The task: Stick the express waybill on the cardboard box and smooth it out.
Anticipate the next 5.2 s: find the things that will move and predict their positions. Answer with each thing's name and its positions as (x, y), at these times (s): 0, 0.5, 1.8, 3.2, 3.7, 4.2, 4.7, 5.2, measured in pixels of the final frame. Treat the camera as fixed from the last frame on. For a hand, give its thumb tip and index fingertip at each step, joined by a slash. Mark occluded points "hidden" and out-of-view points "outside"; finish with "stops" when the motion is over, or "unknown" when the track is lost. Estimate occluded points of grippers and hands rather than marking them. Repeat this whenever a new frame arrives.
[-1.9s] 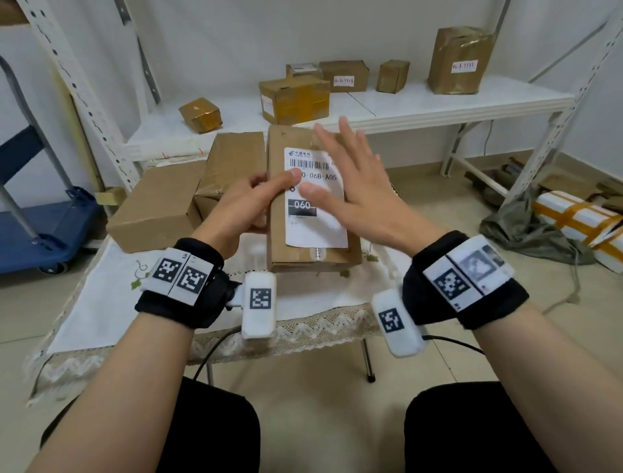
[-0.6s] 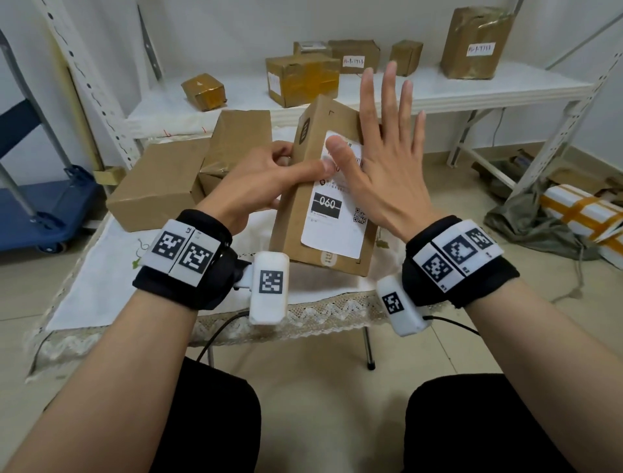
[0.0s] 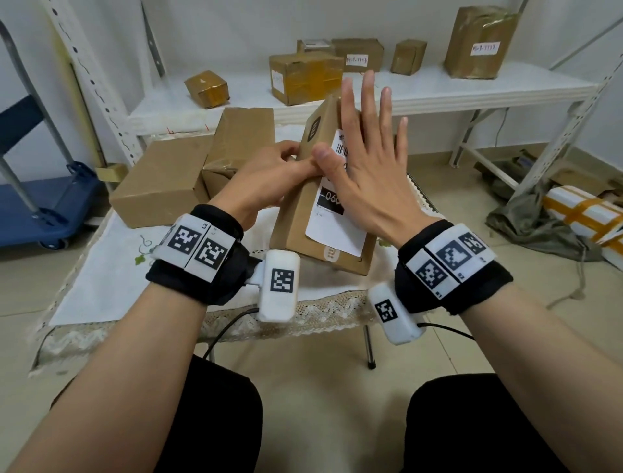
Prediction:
cardboard box with waybill: (329, 187) (332, 188) (338, 175) (350, 190) (351, 198) (356, 199) (338, 183) (334, 172)
left hand: (338, 150)/(324, 152) (343, 157)/(325, 153) (322, 161)/(321, 168) (328, 180)/(319, 172) (327, 181)/(320, 184) (322, 174)/(322, 190) (309, 146)/(310, 167) (301, 130)/(304, 156)
right hand: (320, 144)/(349, 85) (353, 109)/(382, 61) (362, 114)/(378, 119) (357, 127)/(394, 81) (353, 136)/(383, 95) (309, 147)/(325, 101) (325, 135)/(354, 89) (358, 133)/(351, 151)

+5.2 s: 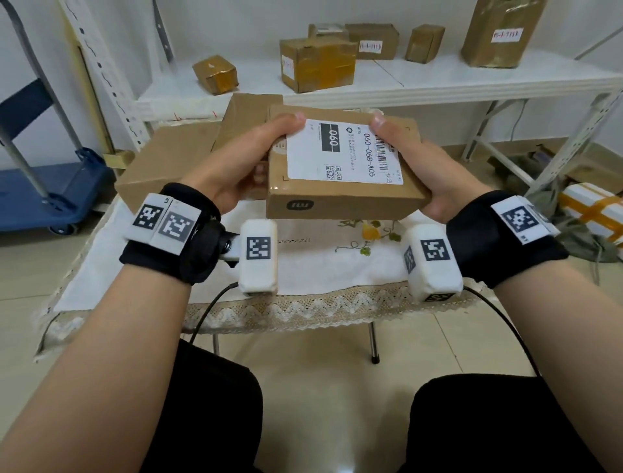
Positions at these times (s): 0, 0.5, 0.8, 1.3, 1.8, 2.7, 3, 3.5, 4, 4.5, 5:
cardboard box with waybill: (346, 162) (336, 172) (336, 179) (343, 175) (343, 172) (354, 163) (348, 163) (350, 161) (354, 153) (345, 159) (350, 160)
left hand: (313, 116)/(315, 144) (366, 155)/(334, 97) (343, 143)/(305, 95) (363, 145)/(325, 87) (321, 123)/(274, 75) (368, 148)/(324, 89) (337, 136)/(292, 85) (355, 142)/(312, 83) (298, 102)/(258, 103) (315, 114)/(307, 135) (318, 113)/(306, 129)
right hand: (373, 121)/(364, 140) (358, 127)/(358, 139) (358, 137)/(369, 143) (361, 130)/(373, 136) (366, 131)/(381, 133) (374, 122)/(401, 132) (372, 128)/(404, 132) (370, 125)/(400, 130) (386, 120)/(410, 127) (397, 114)/(401, 125) (350, 132)/(371, 88)

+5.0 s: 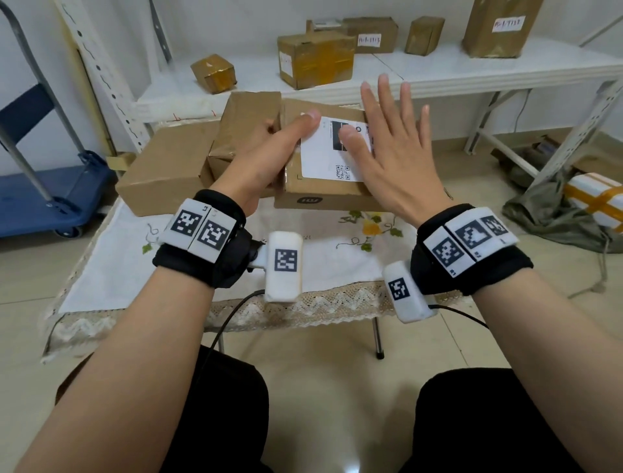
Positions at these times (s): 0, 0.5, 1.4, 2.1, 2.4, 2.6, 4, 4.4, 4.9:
cardboard box with waybill: (349, 156) (335, 144) (364, 143) (364, 140) (359, 144) (350, 132) (356, 128) (351, 131) (336, 125)
left hand: (315, 109)/(304, 126) (289, 95)/(281, 112) (326, 104)/(308, 123) (330, 114)/(319, 134) (333, 117)/(329, 135) (317, 103)/(322, 123) (351, 127)/(301, 73) (341, 126)/(292, 84) (360, 114)/(311, 53)
right hand: (348, 128)/(368, 82) (329, 147)/(361, 90) (321, 120)/(358, 57) (305, 125)/(354, 62) (299, 150)/(346, 83) (299, 152)/(338, 86) (338, 114)/(424, 108) (350, 127)/(418, 109) (346, 110)/(358, 98)

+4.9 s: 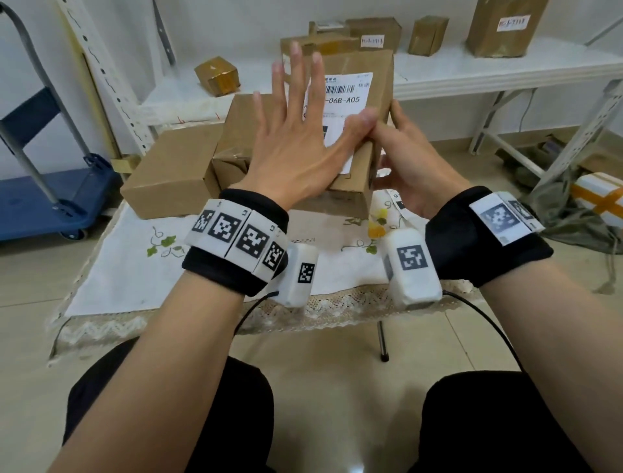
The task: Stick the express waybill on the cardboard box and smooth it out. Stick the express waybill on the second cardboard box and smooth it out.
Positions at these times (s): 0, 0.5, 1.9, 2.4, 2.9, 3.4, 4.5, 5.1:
cardboard box with waybill: (341, 127) (366, 123) (341, 121) (337, 137) (344, 134) stops
long taped cardboard box: (238, 139) (238, 139) (238, 139) (238, 139) (238, 139) (238, 145) (272, 177) (272, 186)
left hand: (365, 116)/(315, 54) (323, 102)/(272, 83) (312, 118)/(313, 134) (305, 124)/(307, 135) (255, 119)/(261, 121) (230, 112)/(230, 121) (255, 189)/(227, 155) (255, 164)/(216, 127)
right hand: (351, 112)/(363, 99) (388, 107)/(384, 112) (358, 111)/(361, 128) (355, 127)/(355, 142) (358, 124)/(362, 127) (288, 146)/(289, 152) (302, 179)/(317, 180) (308, 188)/(320, 189)

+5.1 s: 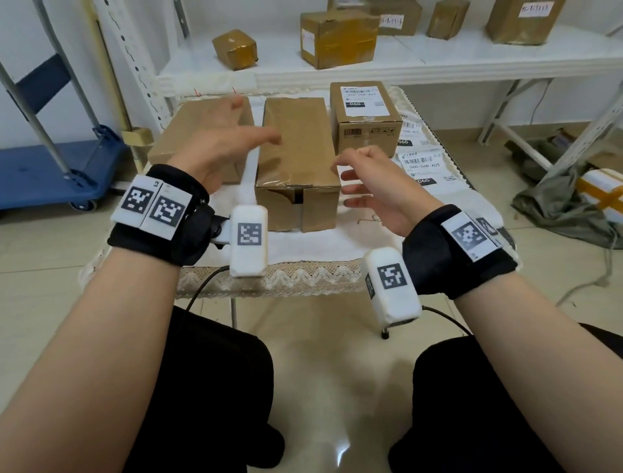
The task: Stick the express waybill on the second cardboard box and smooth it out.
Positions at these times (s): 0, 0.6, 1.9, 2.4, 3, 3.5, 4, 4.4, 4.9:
strip of white waybills: (428, 168) (437, 176) (433, 186) (434, 189) (444, 186) stops
left hand: (283, 134)/(245, 97) (412, 127)/(404, 117) (435, 166)/(423, 159) (424, 160)/(419, 165) (430, 156)/(416, 156) (422, 153)/(416, 152) (414, 151)/(409, 142) (414, 151)/(408, 141) (419, 150)/(419, 153)
right hand: (332, 160)/(343, 162) (446, 154)/(439, 155) (420, 175)/(428, 160) (415, 170)/(417, 170) (418, 159)/(420, 158) (422, 154)/(421, 154) (421, 150)/(422, 152) (418, 154)/(431, 156) (424, 156)/(447, 156)

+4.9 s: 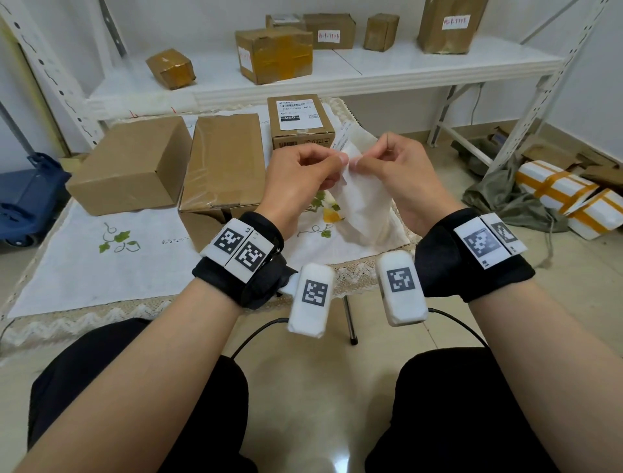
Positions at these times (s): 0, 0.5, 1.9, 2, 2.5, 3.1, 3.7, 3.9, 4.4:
strip of white waybills: (363, 190) (364, 190) (360, 185) (362, 182) (359, 178) (360, 177) (361, 182) (361, 182) (364, 171)
left hand: (343, 160)/(344, 163) (339, 162)/(337, 164) (328, 153)/(326, 156) (328, 152)/(326, 155) (327, 150)/(325, 153) (329, 153)/(328, 163) (327, 156)/(324, 165) (327, 156)/(325, 164) (329, 144)/(336, 165)
right hand: (349, 166)/(369, 164) (344, 174)/(355, 158) (347, 169)/(346, 168) (348, 167)/(346, 166) (337, 174)/(336, 172) (341, 187)/(336, 175) (347, 200)/(347, 186) (352, 197)/(351, 187) (352, 169)/(344, 169)

